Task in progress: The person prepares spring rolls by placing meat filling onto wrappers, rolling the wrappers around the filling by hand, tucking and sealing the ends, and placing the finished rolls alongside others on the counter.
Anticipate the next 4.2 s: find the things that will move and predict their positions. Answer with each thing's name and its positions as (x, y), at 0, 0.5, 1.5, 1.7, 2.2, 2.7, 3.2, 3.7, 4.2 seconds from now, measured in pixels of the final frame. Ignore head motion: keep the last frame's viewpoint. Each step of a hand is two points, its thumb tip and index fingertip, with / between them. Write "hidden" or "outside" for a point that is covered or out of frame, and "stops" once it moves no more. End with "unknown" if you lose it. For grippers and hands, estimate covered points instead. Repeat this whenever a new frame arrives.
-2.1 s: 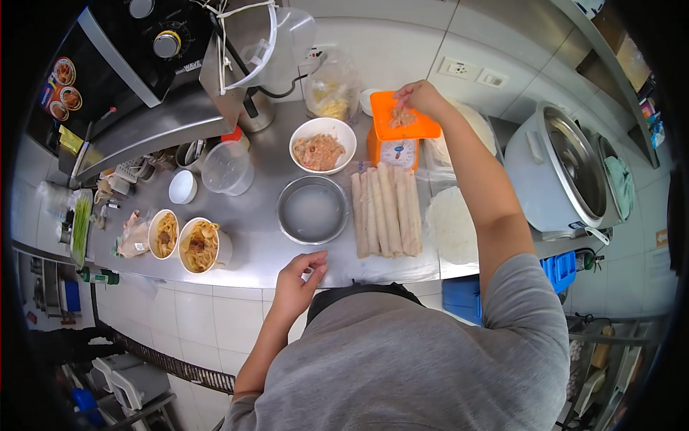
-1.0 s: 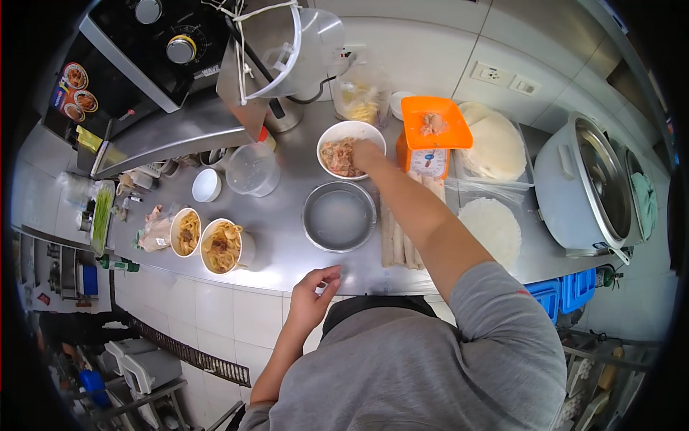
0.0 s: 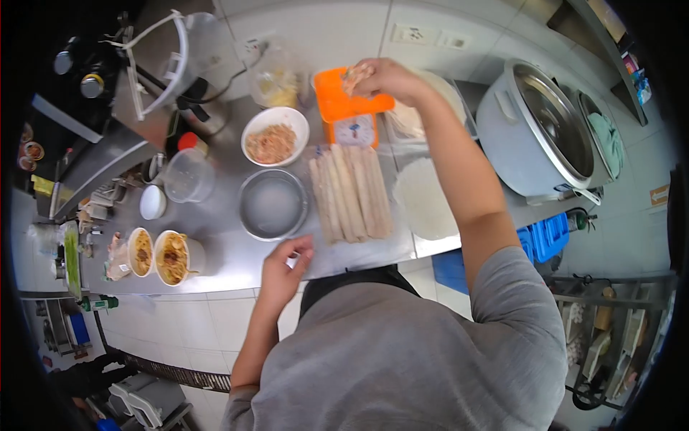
portion of minced meat filling: (356, 78) (438, 199) (458, 206) (454, 210) (451, 208) (455, 210) (469, 211) (478, 209) (456, 214)
left hand: (309, 252)/(308, 237) (434, 211)/(433, 194) (445, 225)/(448, 206) (432, 239)/(433, 222) (437, 219)/(436, 205) (440, 217)/(443, 203) (457, 216)/(458, 207) (469, 220)/(469, 207) (445, 221)/(445, 212)
right hand: (359, 94)/(352, 84) (438, 211)/(436, 196) (383, 99)/(374, 98) (336, 97)/(334, 96) (451, 201)/(446, 193) (448, 216)/(447, 196) (466, 217)/(466, 205) (476, 218)/(473, 206) (459, 217)/(455, 207)

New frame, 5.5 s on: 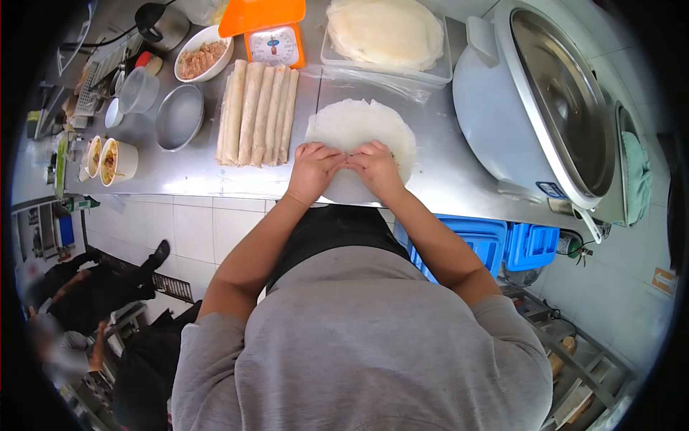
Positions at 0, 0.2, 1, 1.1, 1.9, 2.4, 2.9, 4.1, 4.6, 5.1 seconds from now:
portion of minced meat filling: (346, 162) (360, 163) (325, 156) (325, 156) (325, 156) (325, 156) (337, 159) (352, 164) (370, 168) (379, 166)
left hand: (340, 168)/(344, 153) (346, 166)/(350, 154) (244, 184)/(239, 162) (214, 193)/(206, 174) (151, 176)/(148, 162) (297, 171)/(300, 154) (326, 165)/(326, 155) (328, 164)/(333, 150) (364, 174)/(369, 162) (387, 175)/(389, 164)
right hand: (350, 167)/(350, 162) (373, 161)/(373, 155) (232, 76)/(211, 64) (206, 67)/(190, 61) (210, 69)/(210, 63) (340, 158)/(333, 135) (336, 167)/(329, 131) (340, 163)/(340, 153) (379, 174)/(382, 154) (397, 178)/(399, 154)

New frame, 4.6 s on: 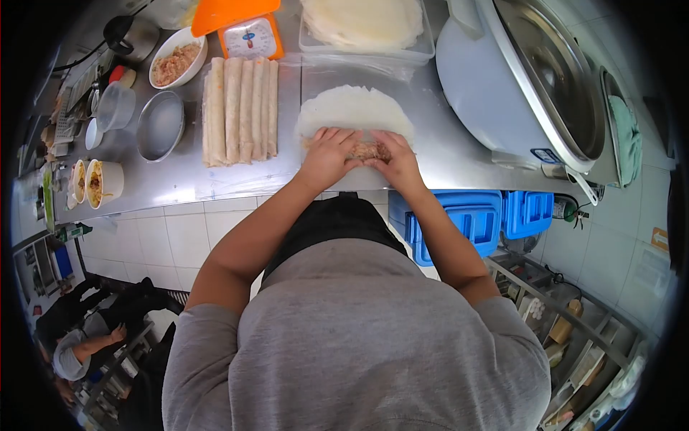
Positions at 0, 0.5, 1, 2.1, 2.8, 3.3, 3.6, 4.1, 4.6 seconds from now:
portion of minced meat filling: (362, 151) (370, 148) (377, 149) (367, 149) (359, 154) hidden hidden hidden hidden
thin round spring roll wrapper: (355, 134) (355, 134) (355, 134) (355, 134) (360, 135) (362, 127) (370, 131) (365, 129) (357, 134)
left hand: (357, 157)/(360, 145) (380, 156)/(381, 145) (400, 160)/(403, 148) (324, 158)/(323, 141) (326, 167)/(324, 163) (348, 143)/(347, 133) (355, 98)/(374, 97) (353, 93)/(375, 96) (351, 86)/(373, 82)
right hand: (372, 156)/(374, 136) (390, 158)/(390, 134) (411, 162)/(423, 122) (418, 157)/(416, 130) (398, 168)/(401, 165) (376, 145)/(380, 132) (334, 154)/(336, 138) (321, 154)/(331, 140) (366, 160)/(370, 148)

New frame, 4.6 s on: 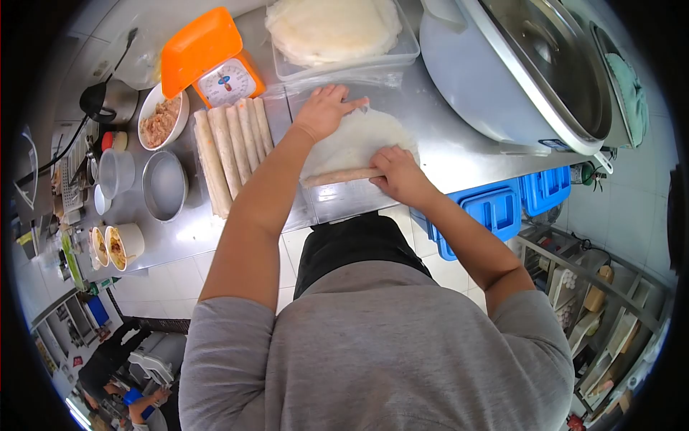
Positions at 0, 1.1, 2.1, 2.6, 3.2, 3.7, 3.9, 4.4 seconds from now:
thin round spring roll wrapper: (357, 156) (309, 179) (351, 160) (353, 165) (360, 166) (369, 170) (369, 175) (377, 165)
left hand: (341, 107)/(362, 97) (238, 236)/(231, 227) (310, 191)/(317, 170) (301, 199)/(309, 172) (311, 195)/(314, 170) (354, 198)/(346, 183) (333, 202)/(326, 189) (355, 193)/(362, 178)
right hand: (372, 181)/(374, 168) (171, 217)/(155, 181) (330, 193)/(333, 148) (333, 165)/(333, 119) (356, 187)/(353, 141) (381, 194)/(382, 180) (400, 193)/(403, 183) (383, 189)/(378, 180)

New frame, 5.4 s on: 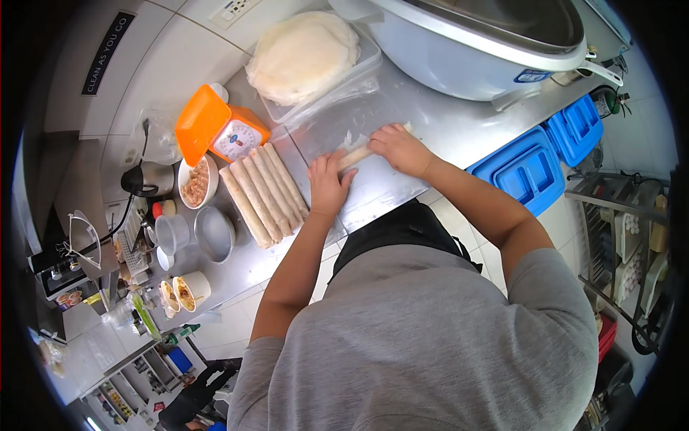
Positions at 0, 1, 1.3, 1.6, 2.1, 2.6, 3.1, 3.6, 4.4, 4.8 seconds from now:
thin round spring roll wrapper: (357, 153) (349, 153) (310, 144) (322, 132) (334, 160) (331, 188) (333, 147) (362, 142) (350, 141) (356, 163)
left hand: (348, 164)/(344, 157) (314, 173)/(316, 158) (271, 144)/(269, 146) (295, 157)/(292, 172) (309, 211)/(299, 223) (300, 229)/(299, 227) (219, 169)/(237, 172) (268, 149)/(286, 141) (333, 161)/(332, 158) (351, 187)/(347, 185)
right hand: (382, 152)/(373, 148) (365, 150)/(355, 141) (329, 170)/(318, 132) (288, 245)/(253, 182) (267, 285)/(253, 223) (261, 318)/(245, 253) (298, 209)/(293, 190) (333, 191)/(337, 205) (309, 204)/(296, 173) (305, 209)/(307, 186)

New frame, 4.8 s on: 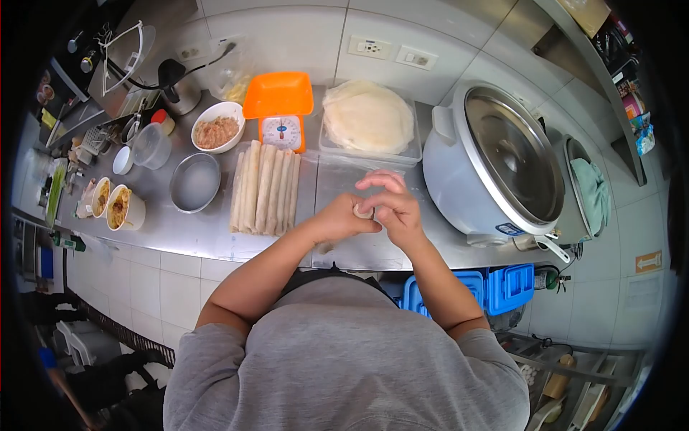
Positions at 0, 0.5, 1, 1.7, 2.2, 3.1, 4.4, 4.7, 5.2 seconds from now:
thin round spring roll wrapper: (353, 220) (356, 226) (345, 236) (301, 188) stops
thin round spring roll wrapper: hidden hidden hidden (353, 111) (357, 112) (364, 114) (367, 178) (363, 210) (348, 212)
left hand: (378, 228)/(373, 226) (393, 236)/(387, 238) (368, 203)/(368, 209) (196, 182)/(201, 173) (181, 187)/(187, 180) (256, 195)/(259, 186) (269, 190)/(271, 180) (296, 208)/(296, 198) (293, 227)/(294, 217)
right hand: (374, 216)/(363, 206) (396, 246)/(383, 222) (360, 225)/(357, 196) (334, 147)/(342, 130) (356, 130)/(359, 130) (351, 133)/(354, 133) (391, 117)/(389, 119) (382, 169)/(390, 154) (343, 206)/(350, 181)

